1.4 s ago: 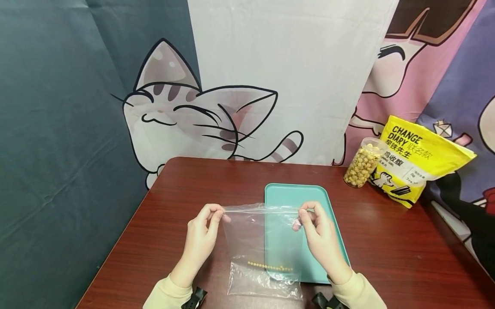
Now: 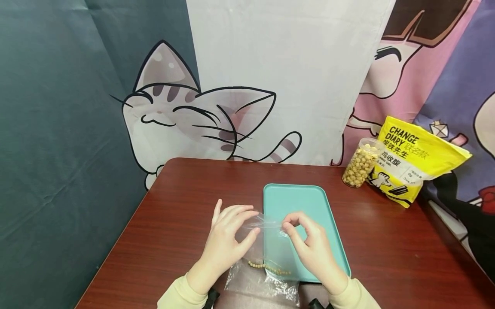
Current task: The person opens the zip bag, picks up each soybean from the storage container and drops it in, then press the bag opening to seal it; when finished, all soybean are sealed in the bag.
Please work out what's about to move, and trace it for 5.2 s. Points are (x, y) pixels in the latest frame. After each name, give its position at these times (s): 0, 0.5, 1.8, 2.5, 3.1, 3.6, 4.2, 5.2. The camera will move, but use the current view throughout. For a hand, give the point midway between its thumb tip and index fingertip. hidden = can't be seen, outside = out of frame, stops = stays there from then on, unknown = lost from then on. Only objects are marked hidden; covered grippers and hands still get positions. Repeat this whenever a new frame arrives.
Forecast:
clear zip bag containing soybeans: (262, 260) (260, 267) (258, 273) stops
left hand: (257, 223) (269, 233) (270, 246) (271, 248) (269, 250) (266, 250) (262, 250) (250, 245)
right hand: (283, 227) (274, 236) (272, 246) (272, 248) (273, 251) (275, 252) (281, 252) (291, 248)

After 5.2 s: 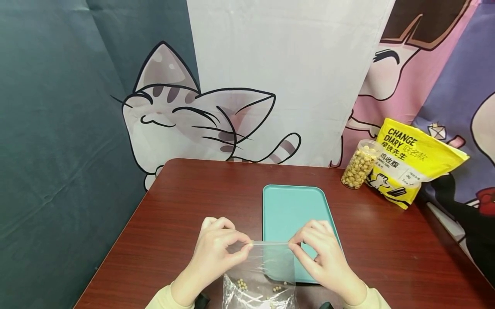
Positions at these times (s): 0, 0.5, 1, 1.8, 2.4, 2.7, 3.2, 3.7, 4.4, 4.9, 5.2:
clear zip bag containing soybeans: (259, 276) (261, 277) (261, 275) (261, 274) (260, 275) (259, 275) (257, 275) (257, 274) (265, 266) (261, 268) (255, 266)
left hand: (249, 246) (243, 244) (240, 241) (232, 239) (223, 238) (220, 237) (214, 237) (212, 236) (212, 225) (219, 225) (212, 221)
right hand: (290, 249) (291, 246) (292, 243) (296, 240) (297, 239) (297, 240) (297, 240) (298, 240) (309, 234) (302, 232) (295, 228)

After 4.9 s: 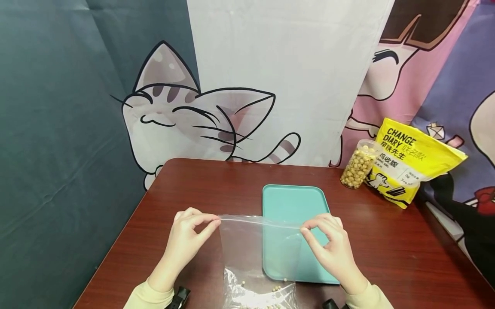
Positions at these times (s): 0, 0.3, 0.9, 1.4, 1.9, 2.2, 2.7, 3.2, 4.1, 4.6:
clear zip bag containing soybeans: (261, 266) (254, 264) (241, 255) (233, 251) (230, 246) (231, 242) (232, 236) (232, 235) (233, 231) (233, 230)
left hand: (218, 224) (212, 220) (203, 210) (200, 203) (200, 200) (201, 200) (204, 198) (204, 201) (207, 198) (208, 195)
right hand: (301, 231) (294, 227) (279, 211) (267, 203) (260, 199) (257, 196) (258, 196) (258, 196) (258, 196) (259, 189)

